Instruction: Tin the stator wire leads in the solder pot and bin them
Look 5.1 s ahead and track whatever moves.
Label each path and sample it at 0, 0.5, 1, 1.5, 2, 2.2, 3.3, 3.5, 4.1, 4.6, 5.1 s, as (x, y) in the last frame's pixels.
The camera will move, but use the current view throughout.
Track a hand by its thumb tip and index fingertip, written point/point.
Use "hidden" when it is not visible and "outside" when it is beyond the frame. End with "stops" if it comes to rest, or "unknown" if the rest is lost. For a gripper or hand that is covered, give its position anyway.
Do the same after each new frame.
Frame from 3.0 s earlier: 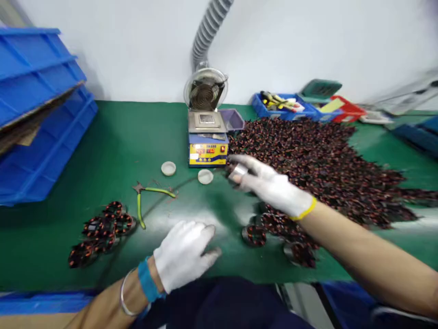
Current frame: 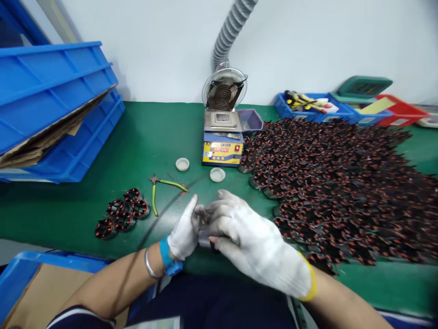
copper-wound stator: (206, 228) (206, 231) (209, 225) (216, 232) (225, 227) (230, 229) (236, 221) (237, 218) (231, 210) (230, 211) (234, 174)
right hand: (214, 230)/(211, 236) (219, 223)/(212, 227) (251, 209)/(241, 207) (226, 231)/(214, 215) (234, 230)/(222, 214) (232, 231)/(228, 214) (224, 221)/(231, 209) (226, 218)/(231, 202) (220, 213)/(227, 194) (228, 220)/(225, 193) (235, 183)/(237, 164)

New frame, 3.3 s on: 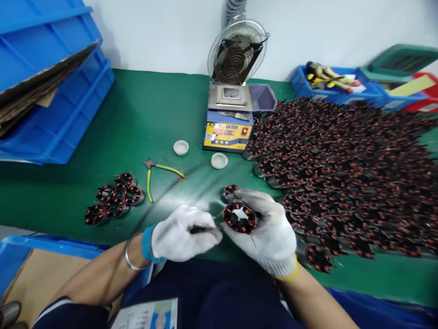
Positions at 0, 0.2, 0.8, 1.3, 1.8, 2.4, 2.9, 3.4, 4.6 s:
copper-wound stator: (240, 218) (241, 213) (236, 203) (237, 204) (241, 161) (231, 157) (231, 158) hidden hidden
left hand: (221, 232)/(205, 241) (228, 227)/(209, 226) (214, 220)/(202, 231) (186, 175)/(183, 189) (198, 183)/(192, 196) (209, 200)/(206, 205) (213, 209)/(212, 213) (213, 211)/(211, 211) (223, 229)/(222, 217)
right hand: (224, 213)/(234, 201) (227, 211)/(235, 194) (220, 204)/(230, 184) (229, 213)/(229, 185) (238, 170)/(242, 149) (226, 165)/(228, 149) (227, 157)/(229, 153) unknown

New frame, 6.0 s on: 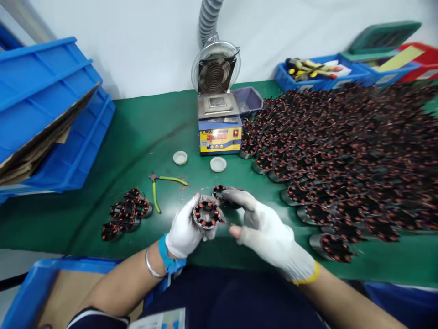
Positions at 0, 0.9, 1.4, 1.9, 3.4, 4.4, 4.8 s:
copper-wound stator: (207, 214) (191, 212) (211, 208) (219, 223) (253, 216) (238, 155) (232, 159)
right hand: (226, 228)/(223, 197) (202, 211)/(204, 210) (209, 207)/(206, 209) (232, 227)/(204, 201) (234, 223)/(237, 197) (233, 164)/(234, 148) (228, 169)/(227, 152)

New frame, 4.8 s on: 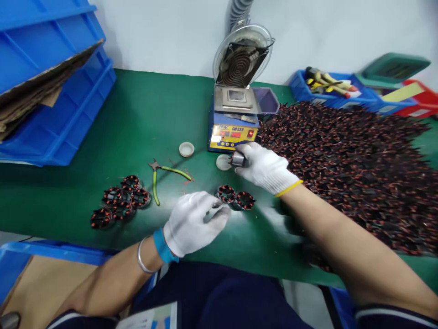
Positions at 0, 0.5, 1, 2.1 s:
copper-wound stator: (238, 159) (244, 115) (252, 57) (300, 111)
left hand: (225, 207)/(220, 211) (219, 201)/(218, 203) (218, 200)/(219, 189) (226, 211)/(229, 195)

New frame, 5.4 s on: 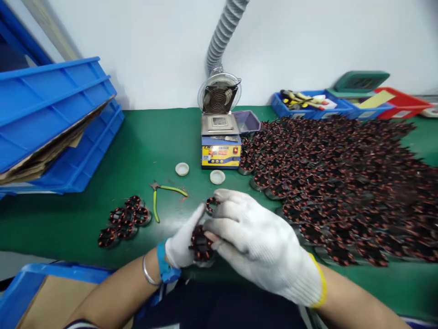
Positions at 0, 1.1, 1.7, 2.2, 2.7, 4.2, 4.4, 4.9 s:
copper-wound stator: (203, 243) (208, 226) (219, 239) (226, 229) (235, 205) (229, 115) (223, 104) (226, 97)
left hand: (204, 199)/(201, 229) (221, 243)/(198, 198) (213, 230)/(199, 242) (209, 213)/(199, 233) (172, 202)/(173, 211) (205, 227)/(204, 213) (212, 231)/(213, 215) (215, 230)/(215, 220)
right hand: (215, 229)/(208, 230) (197, 241)/(193, 215) (228, 243)/(218, 221) (229, 237)/(223, 213) (235, 212)/(231, 190) (226, 126)/(227, 108) (221, 113)/(225, 101) (219, 99)/(235, 107)

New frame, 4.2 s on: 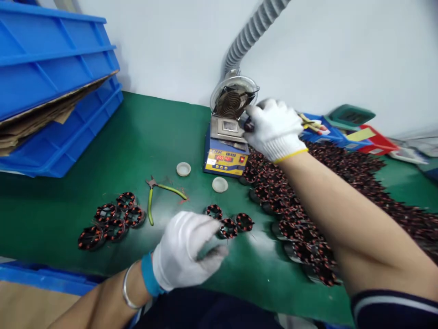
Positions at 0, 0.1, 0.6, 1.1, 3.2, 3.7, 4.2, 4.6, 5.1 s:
copper-wound stator: (249, 122) (243, 108) (246, 102) (265, 128) (242, 218) stops
copper-wound stator: (285, 228) (285, 228) (285, 228) (285, 228) (193, 213) (204, 237) (211, 236) (222, 240) (225, 243)
left hand: (222, 245)/(221, 229) (229, 251)/(228, 231) (231, 249)/(227, 236) (229, 248)/(231, 228) (192, 201)/(204, 212) (217, 223)/(220, 241) (217, 216)/(222, 230) (230, 240)/(237, 239) (251, 273)/(233, 222)
right hand: (243, 132)/(247, 114) (239, 118)/(244, 105) (240, 102)/(251, 114) (268, 130)/(260, 131) (227, 274)/(222, 279) (237, 230)/(231, 236) (249, 253)/(238, 254) (253, 259)/(246, 263) (230, 252)/(233, 222)

